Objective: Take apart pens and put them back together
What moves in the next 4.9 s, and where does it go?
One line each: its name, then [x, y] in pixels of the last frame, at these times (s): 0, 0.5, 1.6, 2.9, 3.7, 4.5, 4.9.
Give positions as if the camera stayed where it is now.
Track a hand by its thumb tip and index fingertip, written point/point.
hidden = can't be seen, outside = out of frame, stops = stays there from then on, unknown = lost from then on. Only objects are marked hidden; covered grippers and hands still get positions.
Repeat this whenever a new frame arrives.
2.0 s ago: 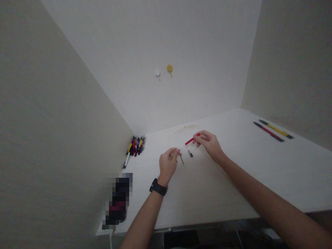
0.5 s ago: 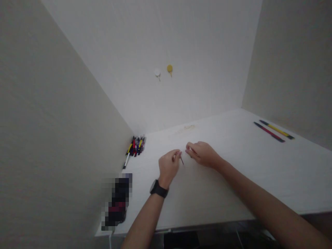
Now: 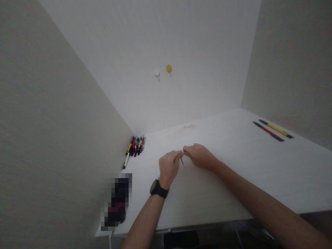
left hand: [181, 154]/[184, 154] [165, 149]/[167, 149] [162, 151]/[163, 151] [151, 156]/[153, 161] [151, 152]/[153, 158] [154, 147]/[155, 153] [155, 146]/[156, 152]
right hand: [185, 152]/[187, 154] [209, 144]/[208, 144] [203, 143]/[209, 147] [217, 144]/[219, 148] [215, 146]/[217, 152] [210, 140]/[214, 147] [210, 140]/[215, 147]

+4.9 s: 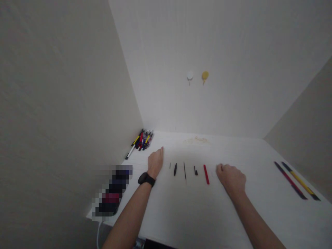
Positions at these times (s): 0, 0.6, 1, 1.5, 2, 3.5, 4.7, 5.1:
left hand: [163, 150]/[161, 155] [165, 150]/[162, 157] [169, 152]/[166, 158] [173, 154]/[171, 156] [164, 150]/[166, 153] [163, 165]/[164, 166] [181, 163]/[184, 164] [183, 163]/[185, 164]
right hand: [221, 165]/[224, 173] [221, 165]/[225, 173] [222, 165]/[225, 173] [223, 166]/[226, 173] [223, 165]/[226, 173] [215, 174]/[215, 174] [196, 166]/[193, 166] [193, 167]/[191, 167]

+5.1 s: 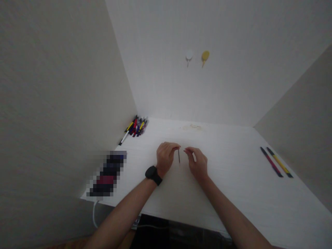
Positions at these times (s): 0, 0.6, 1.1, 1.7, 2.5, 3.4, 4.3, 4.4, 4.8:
red pen barrel: hidden hidden hidden hidden [199, 155] [186, 154] [193, 149] stops
left hand: [178, 147]/[179, 148] [178, 147]/[180, 149] [178, 147]/[179, 149] [179, 147]/[179, 148] [177, 145]/[179, 143] [179, 146]/[179, 144] [182, 150]/[178, 151] [184, 153]/[179, 152] [179, 152]/[176, 153]
right hand: [187, 151]/[185, 151] [187, 151]/[185, 151] [186, 151]/[185, 151] [187, 152]/[183, 151] [198, 152]/[200, 154] [184, 153]/[183, 152] [194, 147]/[192, 147] [195, 147]/[194, 146] [196, 147]/[195, 145]

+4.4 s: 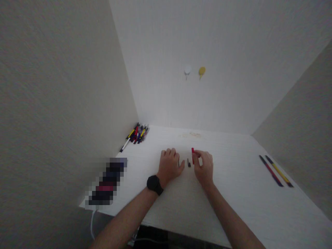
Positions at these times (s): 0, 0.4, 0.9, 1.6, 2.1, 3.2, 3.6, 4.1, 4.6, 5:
red pen barrel: [193, 156] [194, 155] [194, 155] [187, 157] [185, 161] [192, 155] stops
thin ink refill: [178, 159] [178, 157] [180, 153] [163, 146] [168, 148] [196, 145] stops
left hand: [184, 161]/[179, 160] [179, 160]/[176, 160] [175, 154]/[177, 156] [165, 145]/[163, 147] [169, 146]/[166, 149] [162, 149]/[163, 148] [163, 155]/[165, 155] [164, 155]/[165, 155] [167, 155]/[167, 155] [168, 155]/[167, 156]
right hand: [194, 154]/[193, 153] [195, 154]/[194, 153] [196, 154]/[195, 152] [185, 158]/[184, 157] [182, 160]/[181, 160] [194, 155]/[193, 153] stops

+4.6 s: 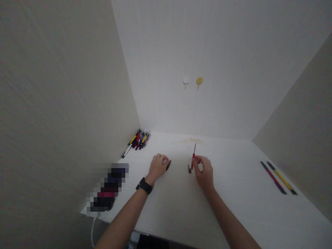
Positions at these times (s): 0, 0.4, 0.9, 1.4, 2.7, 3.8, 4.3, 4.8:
red pen barrel: [193, 161] [192, 162] [193, 162] [192, 161] [186, 164] [188, 163] [195, 158] [189, 163]
thin ink refill: [195, 149] [194, 149] [194, 149] [193, 149] [175, 159] [178, 157] [188, 150] [178, 159]
black pen grip tip: [169, 165] [171, 165] [170, 166] [170, 166] [170, 166] [170, 166] [174, 161] [164, 154]
small pen spring: hidden hidden hidden hidden [168, 155] [175, 155] [186, 147] [174, 157]
left hand: [168, 161]/[168, 161] [168, 161]/[168, 162] [165, 156]/[166, 158] [161, 160]/[162, 160] [166, 153]/[167, 156] [172, 157]/[167, 149] [174, 162]/[174, 162] [164, 151]/[165, 154]
right hand: [194, 160]/[194, 159] [194, 160]/[193, 159] [194, 160]/[194, 159] [193, 160]/[193, 160] [184, 165]/[183, 164] [187, 163]/[185, 162] [193, 159]/[193, 158] [187, 162]/[187, 163]

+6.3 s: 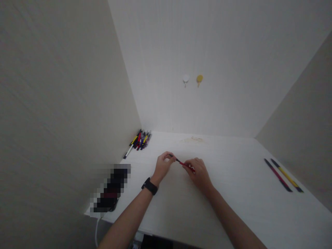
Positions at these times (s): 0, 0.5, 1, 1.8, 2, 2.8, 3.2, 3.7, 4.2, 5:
red pen barrel: [188, 167] [189, 166] [190, 164] [191, 165] [190, 168] [185, 175] [185, 175] [186, 174] [186, 174] [185, 171]
black pen grip tip: [176, 158] [178, 160] [180, 161] [182, 162] [181, 162] [178, 160] stops
left hand: [176, 157]/[175, 157] [180, 160]/[178, 159] [181, 161]/[178, 160] [183, 164]/[180, 162] [182, 163]/[180, 161] [180, 160]/[181, 159] stops
right hand: [183, 166]/[185, 166] [187, 164]/[185, 165] [189, 163]/[187, 165] [187, 165]/[188, 165] [186, 166]/[186, 167] [180, 170]/[181, 174] stops

